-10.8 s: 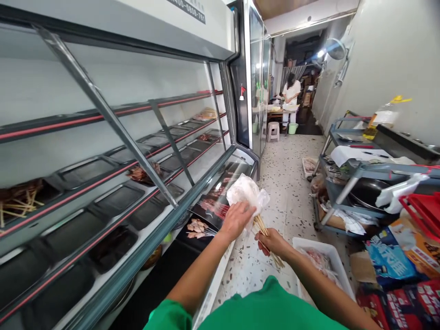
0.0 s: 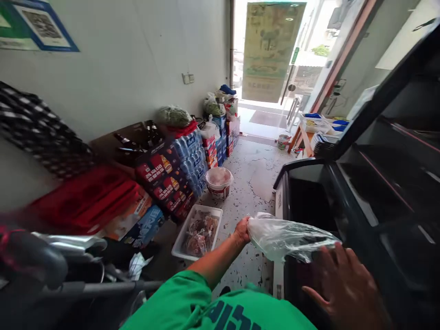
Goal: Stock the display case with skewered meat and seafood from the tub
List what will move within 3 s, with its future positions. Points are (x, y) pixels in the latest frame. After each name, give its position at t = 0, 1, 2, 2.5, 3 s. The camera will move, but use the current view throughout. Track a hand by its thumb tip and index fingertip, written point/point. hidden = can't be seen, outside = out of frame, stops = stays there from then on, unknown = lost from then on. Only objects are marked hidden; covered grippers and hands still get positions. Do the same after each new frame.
clear plastic bag: (290, 238) (235, 177) (224, 169) (221, 172) (220, 174)
left hand: (253, 218)/(253, 218) (228, 174)/(222, 167) (222, 162)/(218, 163) (225, 192)/(225, 193) (247, 204)/(247, 203)
right hand: (307, 276)/(317, 248) (244, 169)/(244, 173) (225, 152)/(226, 154) unknown

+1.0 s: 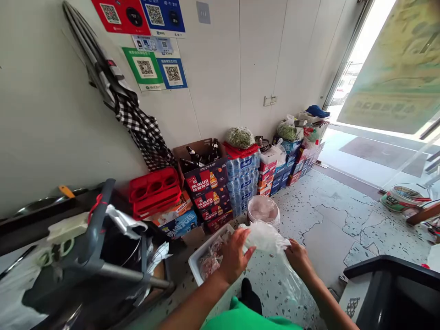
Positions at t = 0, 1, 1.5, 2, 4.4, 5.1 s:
clear plastic bag: (269, 244) (268, 212) (267, 210) (266, 209) stops
left hand: (253, 246)/(250, 229) (267, 205)/(263, 203) (254, 247)/(254, 248) (273, 294)/(274, 292) unknown
right hand: (286, 246)/(283, 253) (276, 195)/(277, 198) unknown

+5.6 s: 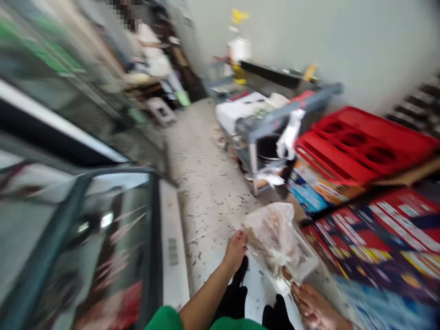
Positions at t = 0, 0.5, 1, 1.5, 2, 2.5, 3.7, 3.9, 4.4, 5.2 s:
clear plastic bag: (275, 237) outside outside outside outside outside outside outside outside outside
bunch of yellowish meat skewers: (282, 261) outside outside outside outside outside outside outside outside outside
left hand: (246, 232)/(248, 233) outside outside outside outside outside outside outside outside outside

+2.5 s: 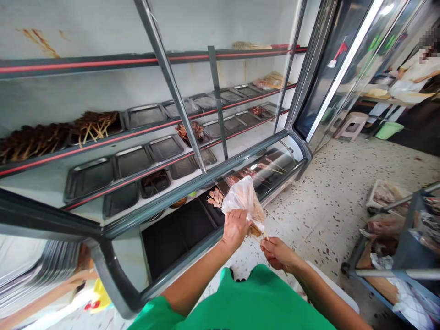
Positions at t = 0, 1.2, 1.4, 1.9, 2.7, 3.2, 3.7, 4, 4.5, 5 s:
clear plastic bag: (243, 202) (253, 221) (256, 222) (263, 215) (259, 219) (263, 215) (255, 218) (256, 217) (246, 221) (218, 222)
bunch of yellowish meat skewers: (253, 225) (257, 237) (262, 235) (270, 230) (265, 233) (271, 228) (266, 230) (267, 226) (258, 233) (248, 246)
left hand: (251, 222)/(248, 216) (251, 229)/(252, 226) (248, 227)/(248, 222) (251, 229)/(247, 217) (251, 236)/(253, 238) (252, 240)/(250, 229) (229, 224)/(233, 223) (231, 228)/(234, 227) (230, 211)/(228, 214) (194, 203)/(194, 207)
right hand: (258, 240)/(263, 248) (261, 249)/(266, 257) (263, 247)/(269, 255) (270, 240)/(276, 249) (268, 244)/(274, 251) (274, 238)/(279, 246) (271, 241)/(278, 249) (271, 237)/(278, 245) (269, 245)/(274, 252) (277, 263)/(281, 270)

